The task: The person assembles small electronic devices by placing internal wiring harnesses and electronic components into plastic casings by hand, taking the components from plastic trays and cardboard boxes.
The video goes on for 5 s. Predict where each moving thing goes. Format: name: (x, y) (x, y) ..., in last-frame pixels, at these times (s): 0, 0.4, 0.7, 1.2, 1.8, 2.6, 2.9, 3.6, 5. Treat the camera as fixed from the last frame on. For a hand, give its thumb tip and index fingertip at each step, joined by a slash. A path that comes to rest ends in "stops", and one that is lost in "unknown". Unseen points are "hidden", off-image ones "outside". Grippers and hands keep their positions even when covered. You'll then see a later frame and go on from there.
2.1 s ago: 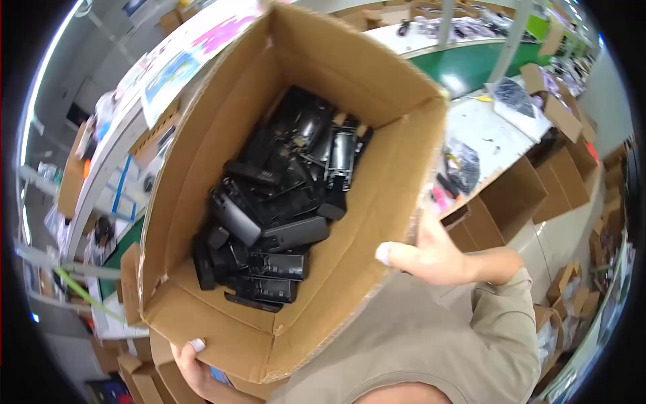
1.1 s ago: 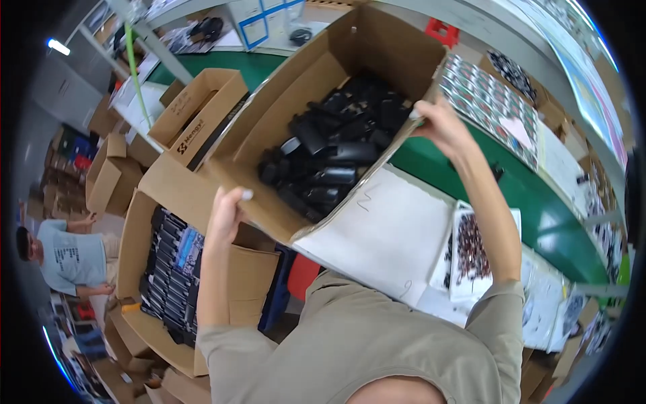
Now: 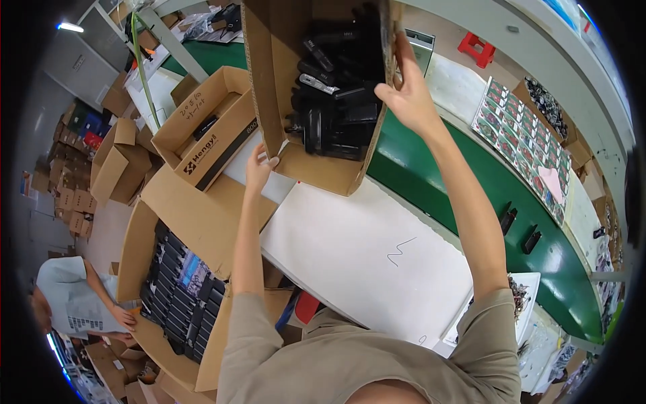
open cardboard box of black casings: (323, 91) (333, 82) (343, 95) (321, 133) (332, 155) (333, 177) (340, 176) (351, 144) (351, 144)
black plastic fan casing: hidden hidden hidden hidden hidden (386, 222) (395, 249) (431, 269) (426, 249)
left hand: (275, 156)/(264, 140) (304, 149)/(298, 140) (348, 168)/(349, 157) (373, 201)/(378, 198) (366, 210)/(370, 206) (375, 224)/(390, 206) (378, 249)/(398, 238) (419, 276)/(429, 264) (442, 233)/(450, 246)
right hand: (382, 83)/(401, 32) (382, 9)/outside (338, 9)/(324, 5) (251, 169)/(236, 155) (345, 179)/(321, 150) (441, 180)/(435, 170) (445, 195)/(443, 192) (485, 302)/(493, 298) (444, 260)/(456, 259)

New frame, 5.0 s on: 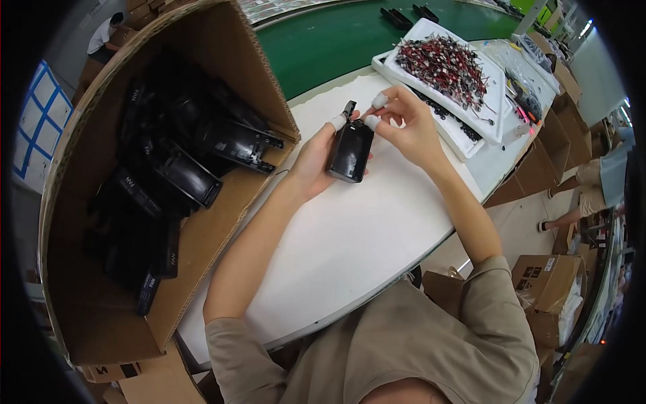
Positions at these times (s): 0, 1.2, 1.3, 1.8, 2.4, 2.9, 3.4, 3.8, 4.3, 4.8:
black plastic fan casing: (350, 149) (350, 155) (350, 155) (353, 156) (352, 153) (355, 154) (359, 158) (350, 64) (308, 36) (357, 28)
small component with red and black wires: (367, 113) (362, 124) (361, 125) (365, 124) (374, 125) (373, 129) (365, 132) hidden hidden hidden
left hand: (334, 117)/(360, 115) (346, 119)/(364, 128) (347, 120)/(364, 129) (348, 117)/(367, 132) (345, 114)/(367, 130) (346, 113)/(370, 128) (359, 142)/(371, 126) (347, 53)/(347, 60) (308, 26)/(288, 39) (400, 107)/(398, 71)
right hand: (371, 123)/(376, 106) (375, 132)/(367, 120) (375, 133)/(367, 122) (381, 132)/(372, 123) (377, 133)/(376, 123) (370, 137)/(371, 127) (373, 132)/(376, 131) (413, 118)/(416, 98) (389, 151)/(385, 140) (391, 135)/(387, 127)

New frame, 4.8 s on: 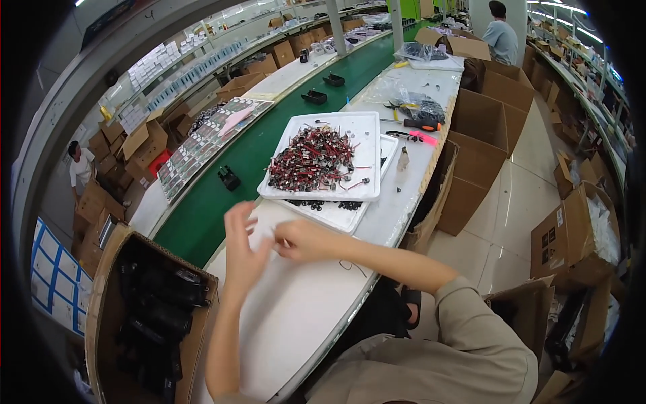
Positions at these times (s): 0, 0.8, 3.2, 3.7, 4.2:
left hand: (266, 231)/(251, 206) (93, 357)/(70, 347) (140, 289)/(128, 279) (154, 278)/(155, 268) (172, 268)/(178, 257)
right hand: (280, 250)/(275, 245) (173, 263)/(169, 253) unknown

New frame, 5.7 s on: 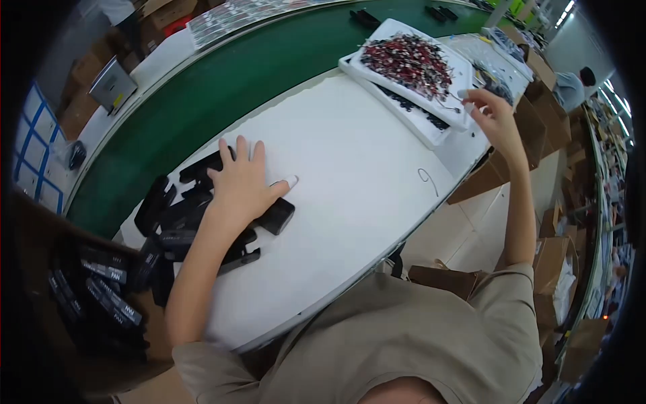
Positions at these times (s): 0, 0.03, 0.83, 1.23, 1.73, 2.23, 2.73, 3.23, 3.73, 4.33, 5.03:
black plastic fan casing: (268, 212) (271, 210) (322, 162) (336, 179) (344, 179) (347, 180) (347, 181) (344, 183) (342, 181) (335, 177) (245, 57)
small component with red and black wires: (450, 107) (450, 107) (454, 104) (350, 129) (352, 156) (349, 165) (353, 165) (358, 167) (353, 169) (347, 170) hidden
left hand: (288, 181)/(256, 144) (291, 179)/(259, 143) (312, 187)/(314, 149) (327, 196)/(356, 175) (348, 217)/(346, 186) (359, 211)/(347, 200) (361, 210)/(347, 201) (358, 212)/(350, 204) (353, 213)/(351, 202) (340, 215)/(334, 204) (262, 68)/(250, 63)
right hand: (468, 101)/(461, 89) (472, 106)/(466, 94) (457, 105)/(452, 85) (353, 134)/(351, 127) (356, 157)/(364, 149) (358, 168)/(360, 156) (361, 169)/(359, 156) (366, 171)/(358, 163) (360, 170)/(348, 164) (404, 159)/(381, 139) (431, 200)/(427, 181)

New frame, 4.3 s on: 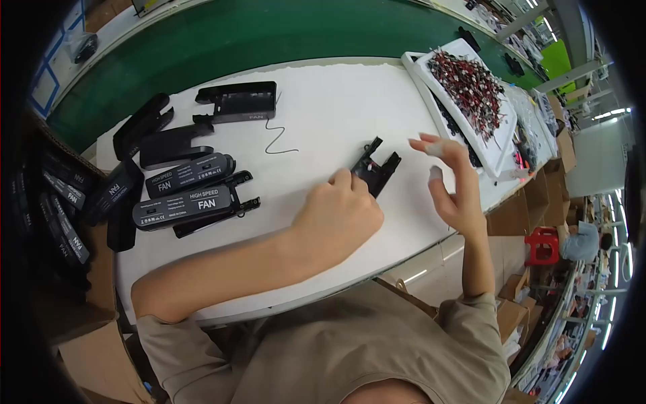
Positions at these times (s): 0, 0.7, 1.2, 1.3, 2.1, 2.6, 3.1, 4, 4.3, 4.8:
black plastic fan casing: (371, 172) outside (357, 6) stops
black plastic fan casing: (240, 102) (240, 102) (251, 87) (287, 102) (364, 177) (365, 176) (368, 176) (379, 158) (379, 71) (329, 6)
small component with red and black wires: hidden hidden (496, 141) (492, 138) (414, 155) (372, 154) (371, 153) (387, 142) hidden hidden
left hand: (348, 210)/(345, 196) (315, 21)/(304, 12) (211, 113)/(230, 78) (242, 112)/(271, 89) (357, 229)/(363, 184) (359, 228)/(368, 185) (359, 227)/(367, 184) (354, 205)/(359, 194) (364, 105)/(356, 95) (313, 20)/(308, 10)
right hand: (435, 178)/(426, 150) (438, 228)/(444, 209) (506, 161)/(509, 148) (496, 149)/(497, 139) (424, 162)/(422, 147) (381, 162)/(380, 149) (383, 164)/(382, 150) (396, 161)/(391, 135) (441, 151)/(450, 124) (450, 227)/(462, 204)

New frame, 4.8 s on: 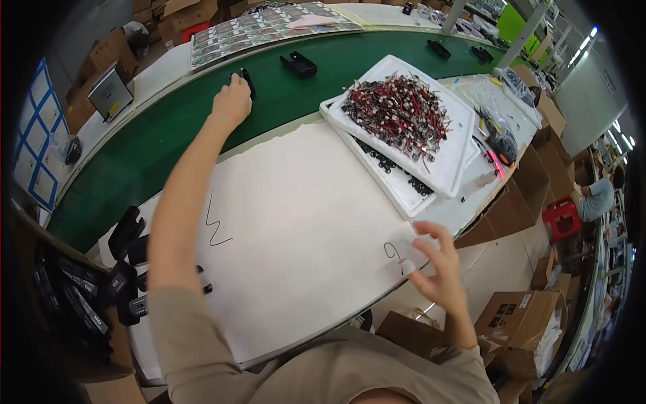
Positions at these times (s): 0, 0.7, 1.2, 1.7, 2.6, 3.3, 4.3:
black plastic fan casing: (244, 86) (258, 89) (258, 89) (258, 89) (258, 89) hidden hidden
black plastic fan casing: (146, 305) (146, 305) (250, 245) (250, 262) (301, 266) (310, 257) (311, 252)
black plastic fan casing: (166, 268) (168, 268) (248, 216) (252, 238) (247, 236) stops
small component with red and black wires: hidden (436, 143) (437, 153) (441, 162) (353, 219) (305, 229) (312, 224)
left hand: (243, 99)/(236, 91) (180, 252)/(175, 239) (257, 211)/(260, 201) (235, 280)/(232, 226) (294, 270)/(285, 270) (319, 296)/(317, 261) (321, 295)/(316, 270)
right hand: (410, 265)/(414, 240) (437, 145)/(439, 122) (441, 154)/(441, 145) (446, 164)/(444, 152) (358, 224)/(351, 197) (328, 230)/(292, 211) (327, 224)/(308, 202)

